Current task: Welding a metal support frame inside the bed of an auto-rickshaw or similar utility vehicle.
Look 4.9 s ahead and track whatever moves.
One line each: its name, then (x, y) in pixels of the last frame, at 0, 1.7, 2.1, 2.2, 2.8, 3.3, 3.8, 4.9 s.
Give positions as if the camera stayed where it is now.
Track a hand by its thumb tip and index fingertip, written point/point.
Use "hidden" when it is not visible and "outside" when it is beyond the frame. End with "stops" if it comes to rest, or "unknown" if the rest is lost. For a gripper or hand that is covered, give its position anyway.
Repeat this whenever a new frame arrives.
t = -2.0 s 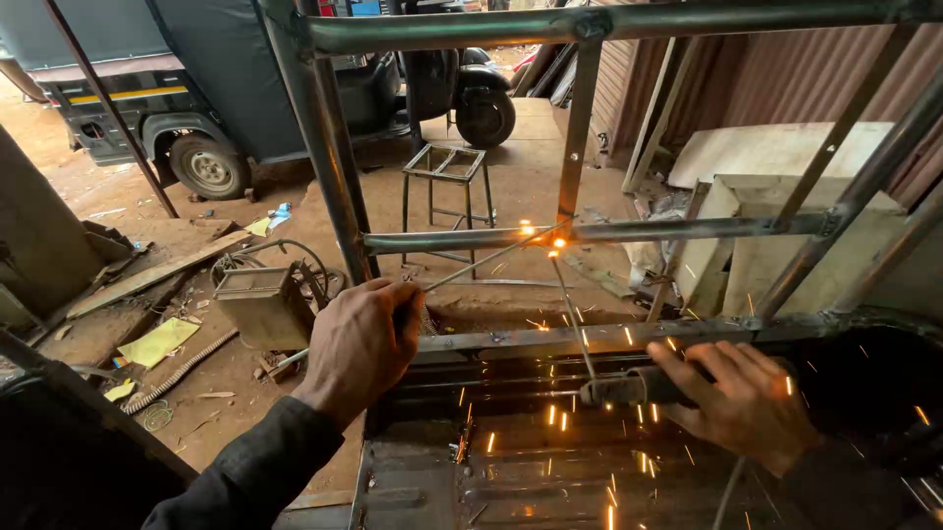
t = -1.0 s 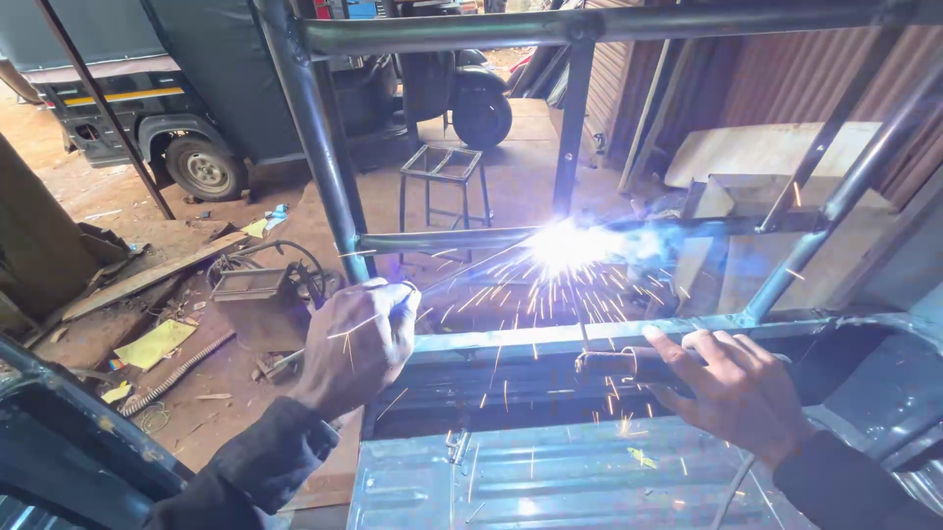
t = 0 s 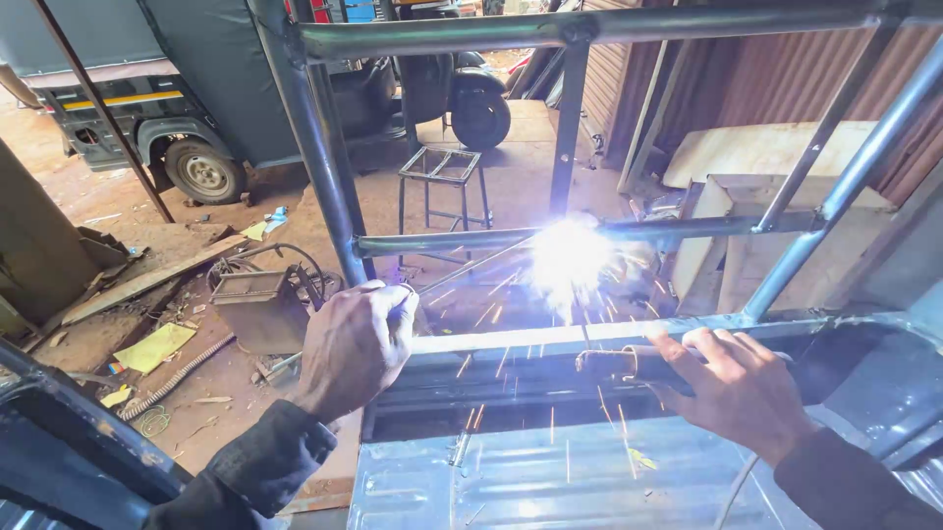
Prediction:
black welding electrode holder: (645, 364) outside outside outside outside stops
long grey welding rod: (424, 290) (513, 403) (406, 421) (383, 425) outside outside outside outside
metal sliding bolt latch: (461, 445) (461, 445) (461, 445) (461, 445) (461, 445) (461, 445) (478, 439) (420, 448)
left hand: (409, 304)/(410, 308) (514, 421)/(498, 424) unknown
right hand: (662, 389)/(655, 335) outside outside outside outside outside (462, 503)/(476, 472) (375, 493)/(387, 457)

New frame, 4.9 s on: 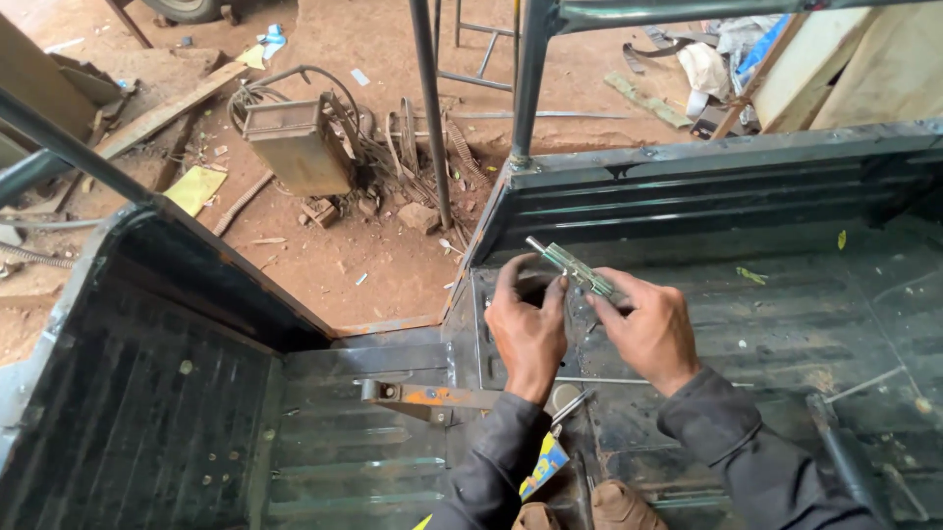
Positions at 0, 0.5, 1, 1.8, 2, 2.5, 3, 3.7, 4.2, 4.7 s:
metal sliding bolt latch: (575, 269) (532, 301) (546, 243) (550, 192) (547, 192) (542, 192) (544, 194) (544, 193) (543, 179) (542, 186)
left hand: (562, 277)/(541, 261) (491, 299)/(498, 313) (498, 218)/(509, 243) (526, 175)/(539, 185) (525, 171)/(536, 185) (521, 168)/(531, 187) (522, 167)/(531, 190) (523, 165)/(533, 184) (519, 158)/(527, 176) (525, 165)/(532, 178)
right hand: (593, 298)/(598, 267) (563, 312)/(558, 288) (577, 218)/(575, 223) (572, 172)/(565, 176) (569, 169)/(562, 172) (563, 169)/(558, 173) (564, 170)/(556, 175) (566, 167)/(558, 174) (586, 199)/(578, 210) (616, 374)/(617, 356)

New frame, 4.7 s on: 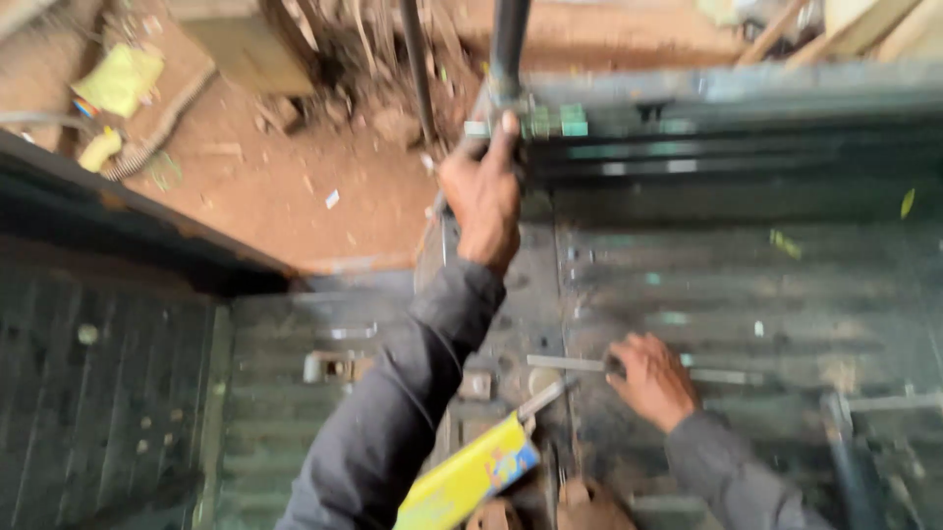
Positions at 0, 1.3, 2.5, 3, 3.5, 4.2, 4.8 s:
black welding electrode holder: hidden hidden outside (862, 448) (843, 413) (750, 238) (747, 240)
long grey welding rod: (644, 371) (574, 281) (552, 325) (570, 314) (586, 300) (577, 294) (573, 278)
metal sliding bolt latch: (536, 124) (538, 125) (549, 125) (593, 111) (590, 112) (561, 128) (558, 112)
left hand: (511, 118)/(522, 137) (510, 120)/(520, 150) (564, 369)/(576, 385) (574, 369)/(585, 384) (591, 362)/(607, 385) (583, 367)/(596, 390) (577, 358)/(587, 376)
right hand: (610, 377)/(613, 355) (563, 258)/(561, 219) (628, 385)/(657, 333) (859, 450)/(896, 430) unknown

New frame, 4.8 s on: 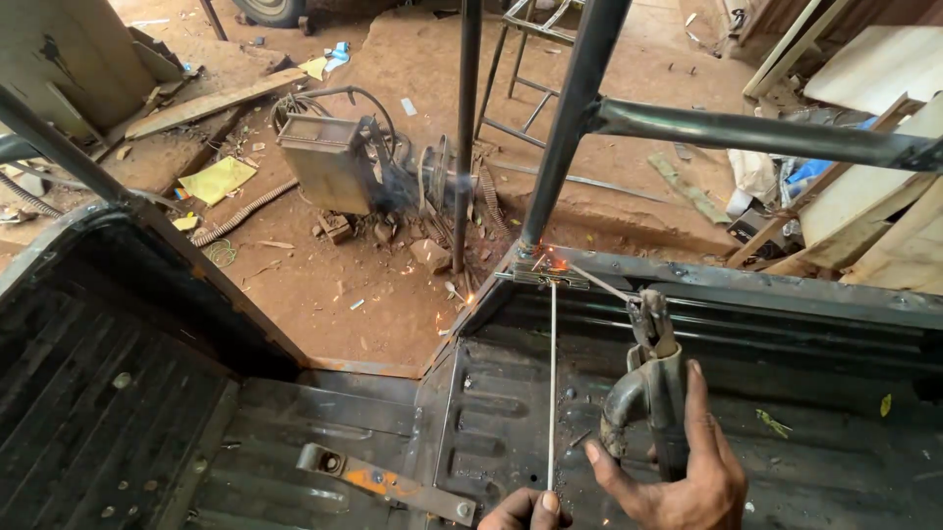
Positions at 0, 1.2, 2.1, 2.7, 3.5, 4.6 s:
black welding electrode holder: (657, 386) (656, 395) (654, 404) (653, 394) (717, 421) (612, 374)
long grey welding rod: (553, 412) (552, 414) (553, 421) (554, 414) (552, 408) (527, 388)
left hand: (547, 491)/(556, 514) (550, 492)/(558, 518) (555, 493)/(562, 515) (555, 497)/(564, 525) (550, 480)/(567, 489) (525, 462)/(541, 471)
right hand: (598, 447)/(697, 364) (595, 447)/(695, 369) (593, 443)/(685, 363) (595, 445)/(691, 365) (624, 444)/(730, 398) (558, 430)/(652, 332)

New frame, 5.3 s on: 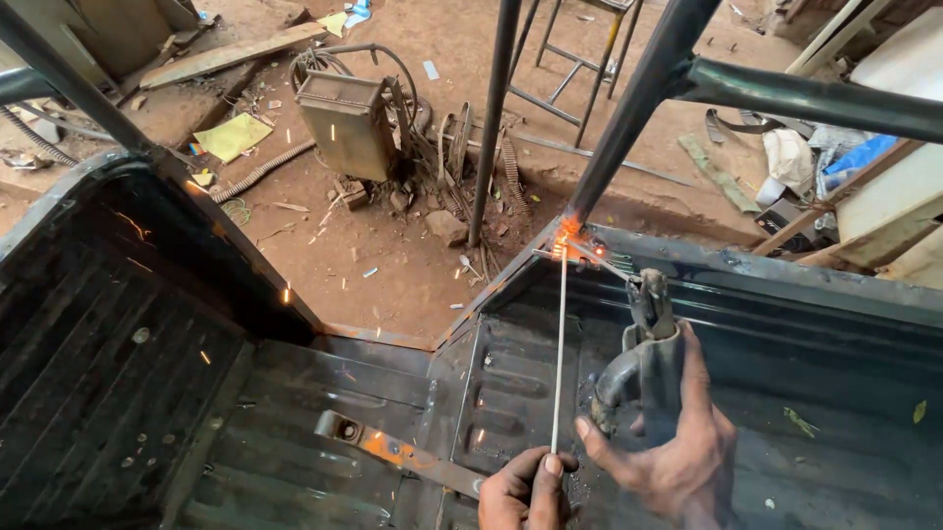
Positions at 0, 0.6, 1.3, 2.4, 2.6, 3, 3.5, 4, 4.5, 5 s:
black welding electrode holder: (656, 365) (654, 368) (660, 371) (756, 398) (746, 400) (728, 395) (721, 391) (710, 390) stops
long grey welding rod: (558, 375) (562, 380) (562, 381) (568, 376) (574, 376) (578, 379) (581, 383) (584, 384) (582, 392) (588, 383)
right hand: (585, 424)/(691, 322) (588, 416)/(682, 316) (591, 422)/(699, 328) (660, 426)/(795, 358) (656, 427)/(783, 357) (646, 427)/(769, 356) (639, 418)/(760, 352) (630, 427)/(751, 354) stops

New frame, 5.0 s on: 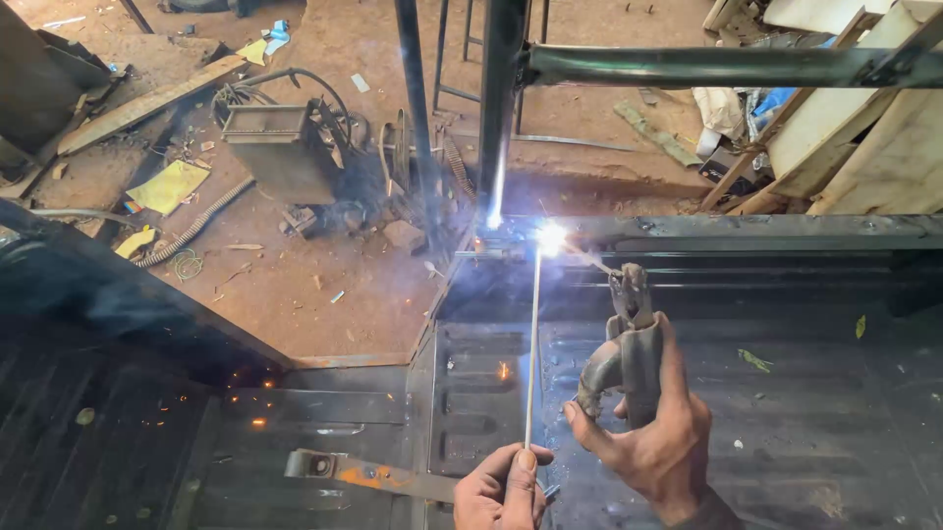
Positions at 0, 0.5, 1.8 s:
black welding electrode holder: (635, 359) (640, 361) (827, 386)
right hand: (573, 407)/(667, 318) (577, 404)/(672, 316) (743, 425)/(842, 346)

